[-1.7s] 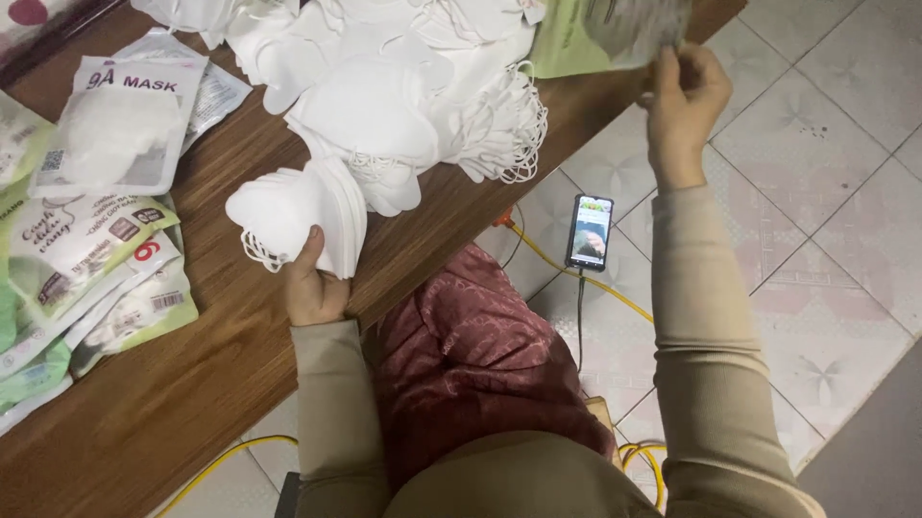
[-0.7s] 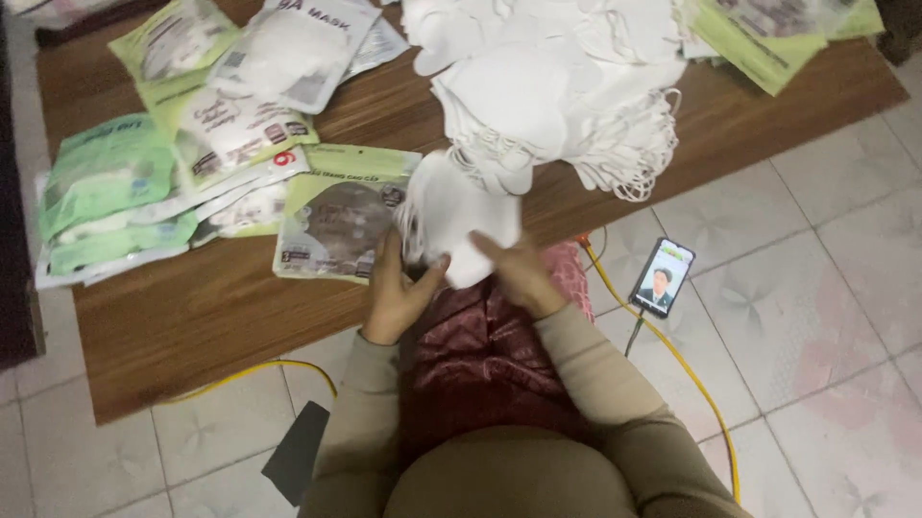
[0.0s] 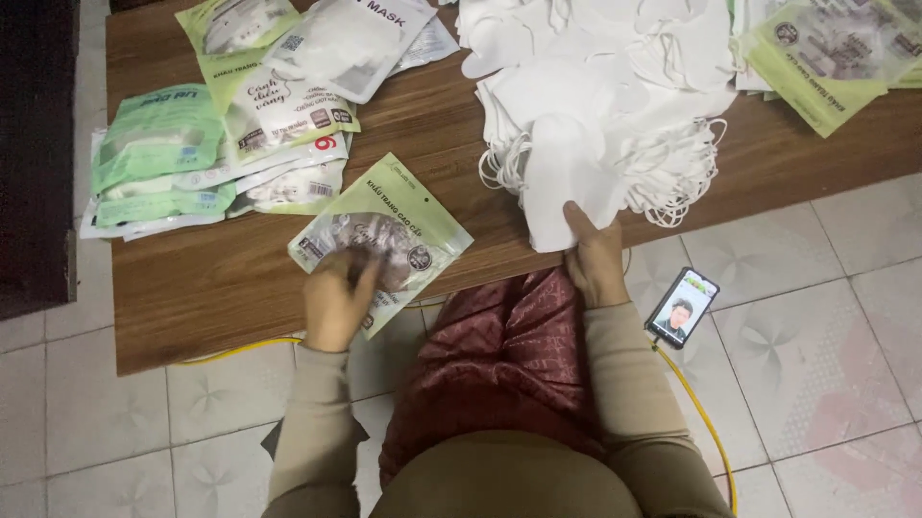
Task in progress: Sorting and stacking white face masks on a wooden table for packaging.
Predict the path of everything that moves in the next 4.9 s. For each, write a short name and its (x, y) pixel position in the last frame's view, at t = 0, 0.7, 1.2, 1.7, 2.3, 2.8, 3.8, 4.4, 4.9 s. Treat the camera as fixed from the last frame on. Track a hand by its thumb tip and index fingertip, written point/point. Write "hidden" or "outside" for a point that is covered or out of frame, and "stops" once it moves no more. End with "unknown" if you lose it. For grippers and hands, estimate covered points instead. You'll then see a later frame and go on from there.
light green mask pouch: (380, 242) (432, 216) (412, 231) (409, 234) (407, 241) (422, 196) (514, 271) (224, 67) (270, 93)
stack of white masks: (569, 180) (560, 179) (564, 180) (470, 252) (475, 250) (472, 257) hidden hidden hidden
left hand: (383, 264)/(368, 265) (489, 277)/(493, 235) (453, 263)/(450, 255) (473, 259)/(466, 250) (450, 219)/(441, 218) (451, 215)/(450, 211) (460, 288)/(432, 238) (244, 133)/(251, 78) (468, 124)/(468, 112)
right hand: (569, 204)/(583, 189) (568, 198)/(577, 187) (573, 199)/(584, 186) (505, 254)/(502, 220) (502, 258)/(493, 220) (488, 258)/(481, 223) (499, 272)/(497, 258) (514, 254)/(506, 233) (554, 152)/(567, 120)

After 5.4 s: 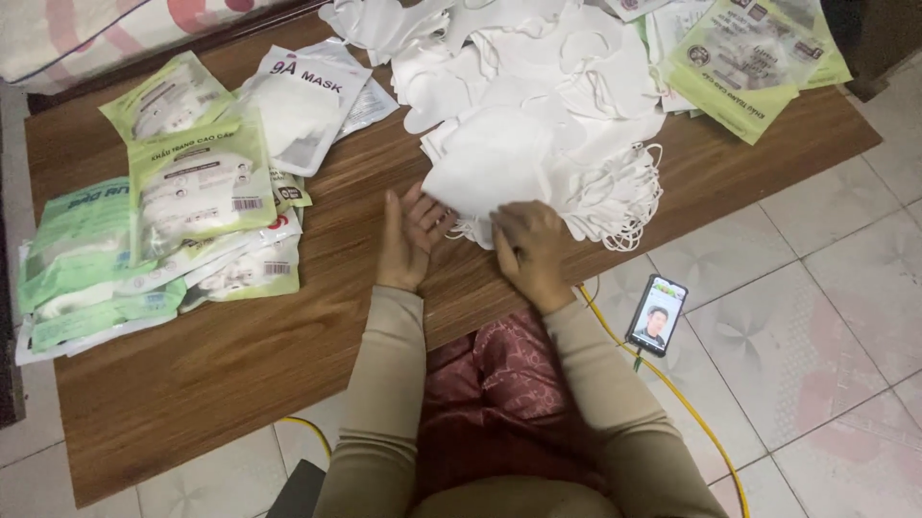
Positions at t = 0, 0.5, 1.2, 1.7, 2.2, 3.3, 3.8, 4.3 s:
stack of white masks: (487, 173) (434, 219) (446, 222) (444, 239) (448, 246) (447, 243) stops
left hand: (385, 190)/(423, 179) (398, 207)/(387, 194) (375, 193)/(399, 188) (409, 216)/(406, 199) (391, 198)/(411, 200) (396, 204)/(407, 202) (411, 210)/(395, 190) (406, 207)/(408, 201)
right hand: (494, 224)/(490, 215) (497, 207)/(504, 178) (466, 261)/(460, 247) (512, 205)/(508, 186) (492, 239)/(485, 226) (509, 220)/(504, 202) (500, 218)/(499, 197) (528, 192)/(523, 181)

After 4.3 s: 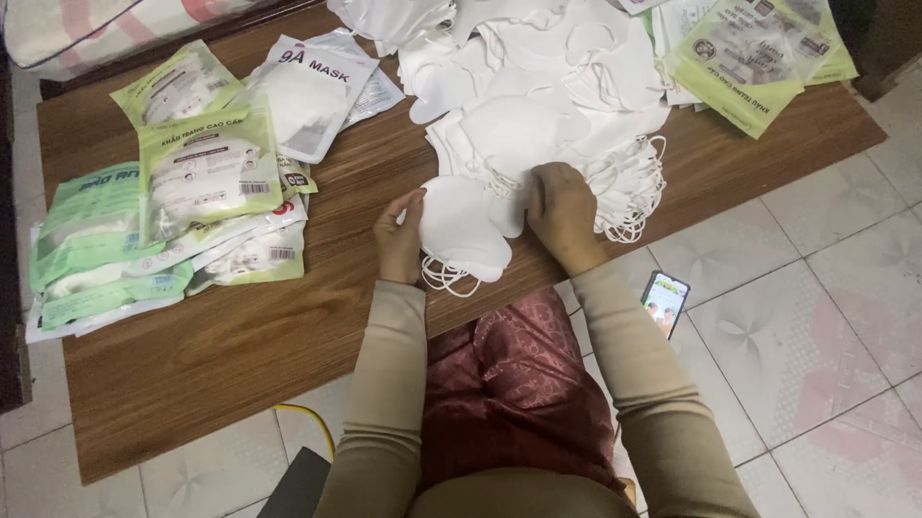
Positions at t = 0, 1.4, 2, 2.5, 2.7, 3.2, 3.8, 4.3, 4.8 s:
stack of white masks: (461, 230) (461, 233) (401, 230) (405, 227) (417, 230) (410, 231) (424, 229) (426, 219) (437, 225)
small bunch of white masks: hidden hidden hidden hidden hidden (491, 173) (474, 197) (515, 192) (501, 165)
left hand: (417, 197)/(419, 191) (421, 201)/(410, 180) (396, 208)/(389, 187) (395, 207)/(391, 184) (396, 203)/(392, 186) (385, 200)/(382, 184) (391, 196)/(385, 177) (389, 195)/(396, 186) (378, 197)/(403, 180)
right hand: (538, 184)/(534, 173) (520, 149)/(532, 121) (479, 195)/(484, 136) (578, 94)/(582, 52) (577, 157)/(585, 99) (485, 233)/(482, 200) (496, 194)/(516, 153) (554, 186)/(557, 178) (494, 194)/(493, 182)

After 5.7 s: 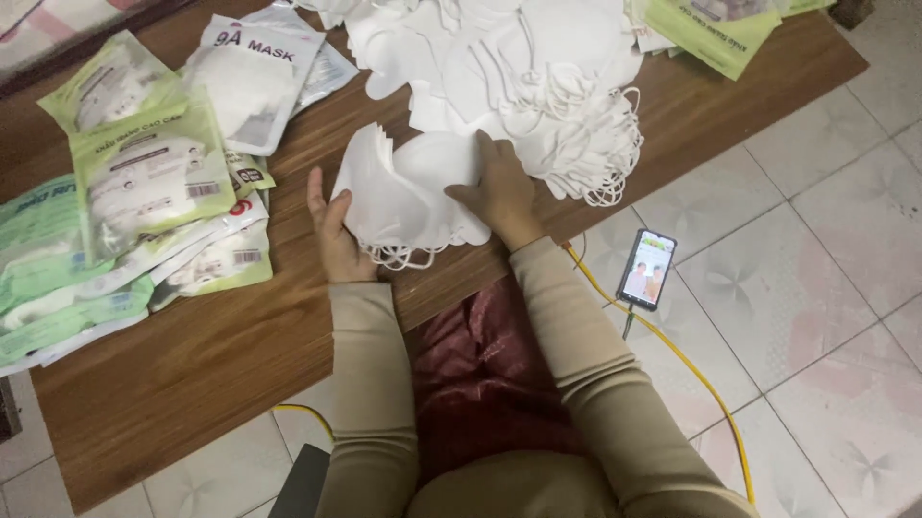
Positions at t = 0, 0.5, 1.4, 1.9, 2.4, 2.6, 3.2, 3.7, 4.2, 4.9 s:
stack of white masks: (377, 194) (382, 198) (400, 213) (346, 216) (381, 211) (389, 207) (403, 214) (345, 219) (413, 213) (425, 212)
small bunch of white masks: (444, 184) (438, 190) (461, 202) (437, 206) (451, 197) (458, 227) (441, 221) (427, 217) hidden hidden
left hand: (350, 195)/(314, 173) (340, 192)/(336, 183) (349, 187)/(362, 184) (307, 195)/(295, 175) (333, 198)/(332, 192) (344, 196)/(345, 185) (353, 194)/(351, 188) (302, 200)/(309, 190) (356, 189)/(358, 186) (378, 192)/(385, 193)
right hand: (452, 191)/(483, 136) (464, 169)/(463, 156) (504, 165)/(503, 166) (467, 169)/(478, 149) (470, 165)/(483, 156) (512, 146)/(512, 138) (438, 180)/(442, 181) (443, 213)/(465, 176) (558, 130)/(565, 119) (453, 184)/(461, 181)

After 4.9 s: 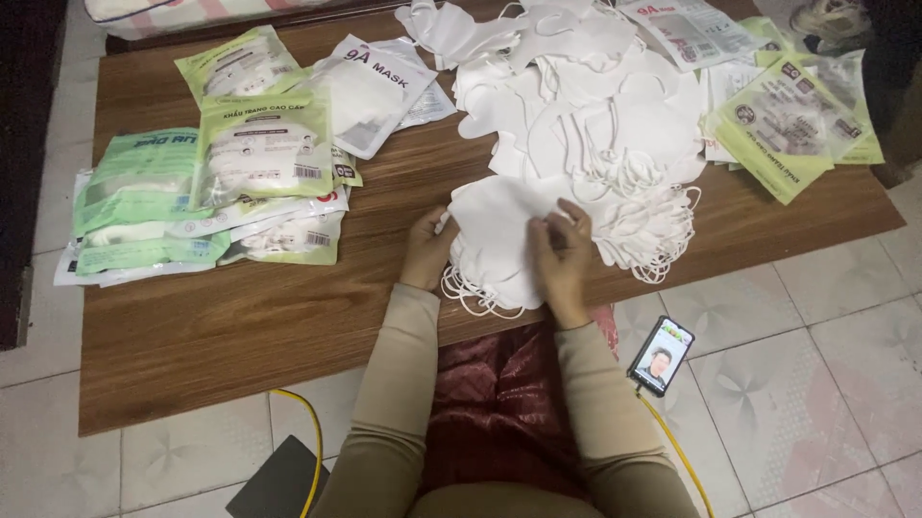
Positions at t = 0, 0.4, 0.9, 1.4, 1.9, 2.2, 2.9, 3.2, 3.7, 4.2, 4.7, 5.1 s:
stack of white masks: (493, 242) (498, 238) (434, 203) (442, 206) (473, 215) (498, 234) (481, 224) (452, 214) (408, 224) (444, 226) (459, 233) (460, 233)
small bunch of white masks: hidden hidden (506, 251) (506, 242) (523, 275) (520, 268) (516, 251) (514, 244) (484, 223) (545, 183) (530, 191) (542, 191)
left hand: (458, 213)/(462, 216) (454, 211)/(462, 206) (413, 197)/(420, 199) (423, 197)/(428, 195) (454, 204)/(450, 199) (471, 221)/(469, 210) (472, 211)/(434, 176) (433, 201)/(408, 175) (398, 203)/(388, 184) (422, 202)/(421, 191) (441, 212)/(442, 200) (439, 211)/(441, 200)
right hand: (529, 223)/(536, 223) (558, 215)/(562, 215) (548, 241)/(550, 233) (518, 245)/(532, 210) (610, 210)/(610, 206) (545, 211)/(549, 207) (509, 218)/(524, 187) (522, 211)/(532, 191) (472, 250)/(471, 210) (511, 231)/(540, 187) (547, 216)/(571, 186) (570, 204)/(573, 194)

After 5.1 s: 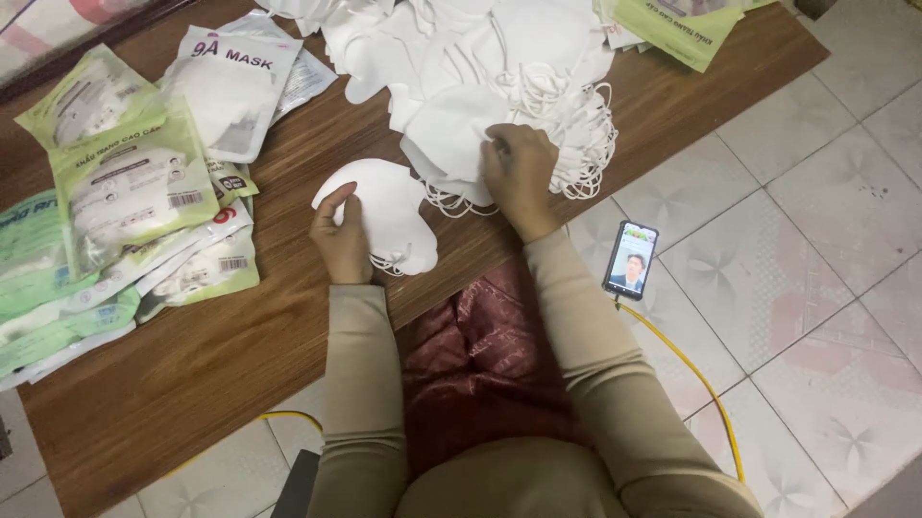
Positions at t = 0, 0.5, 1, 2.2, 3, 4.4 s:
left hand: (352, 197)/(350, 184) (335, 191)/(361, 189) (357, 192)/(329, 173) (359, 196)/(357, 183) (351, 197)/(347, 185) (347, 194)/(342, 185)
right hand: (487, 146)/(486, 135) (426, 202)/(420, 188) (473, 193)/(469, 178) (484, 178)/(478, 167) (465, 195)/(459, 172) (481, 188)/(480, 165)

